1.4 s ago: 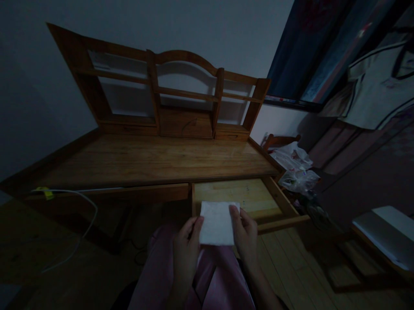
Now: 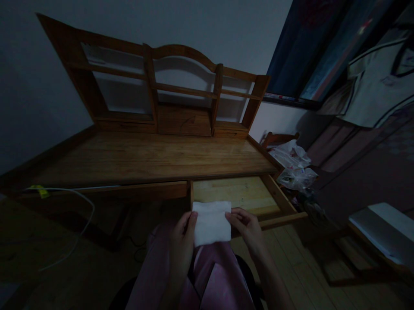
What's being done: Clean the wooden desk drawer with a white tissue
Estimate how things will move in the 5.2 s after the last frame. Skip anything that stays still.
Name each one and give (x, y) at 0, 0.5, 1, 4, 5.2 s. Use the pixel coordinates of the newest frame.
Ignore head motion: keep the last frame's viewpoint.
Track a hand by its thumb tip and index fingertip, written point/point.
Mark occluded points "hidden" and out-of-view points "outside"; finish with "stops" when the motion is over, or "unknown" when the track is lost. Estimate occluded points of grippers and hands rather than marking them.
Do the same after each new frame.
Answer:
white tissue: (212, 222) (213, 224) (217, 243) (216, 220) (216, 219)
right hand: (229, 214)/(226, 216) (231, 211)/(232, 202) (218, 217)/(220, 227) (232, 213)/(231, 216) (233, 213)/(231, 215)

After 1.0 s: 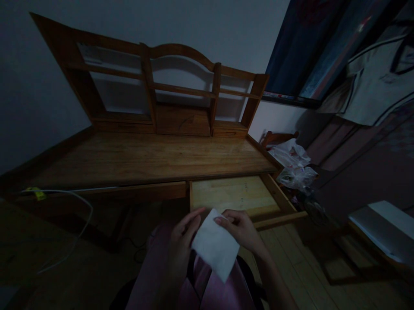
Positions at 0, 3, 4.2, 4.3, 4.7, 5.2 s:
white tissue: (216, 245) (215, 221) stops
left hand: (203, 216)/(205, 211) (195, 217)/(196, 218) (192, 218)/(194, 214) (192, 219)/(193, 214) (194, 219)/(194, 215) (189, 216)/(191, 217)
right hand: (217, 218)/(219, 227) (231, 214)/(230, 217) stops

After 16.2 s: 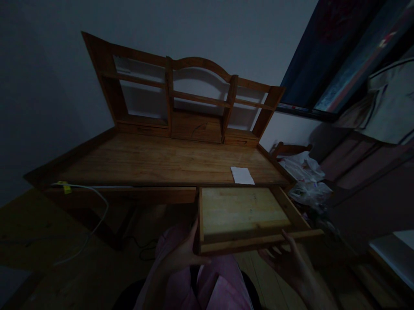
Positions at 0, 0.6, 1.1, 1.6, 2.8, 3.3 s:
wooden desk drawer: (249, 216) (248, 216) (247, 210) (246, 208) (247, 195) (245, 194)
left hand: (210, 263)/(198, 214) (212, 255)/(202, 211) (215, 238)/(200, 208) (214, 230)/(189, 205) (212, 202)/(196, 181) (208, 197)/(197, 181)
right hand: (280, 234)/(275, 238) (280, 229)/(275, 233) (275, 220)/(270, 224) (273, 215)/(268, 220) (262, 190)/(255, 189) (269, 188)/(257, 185)

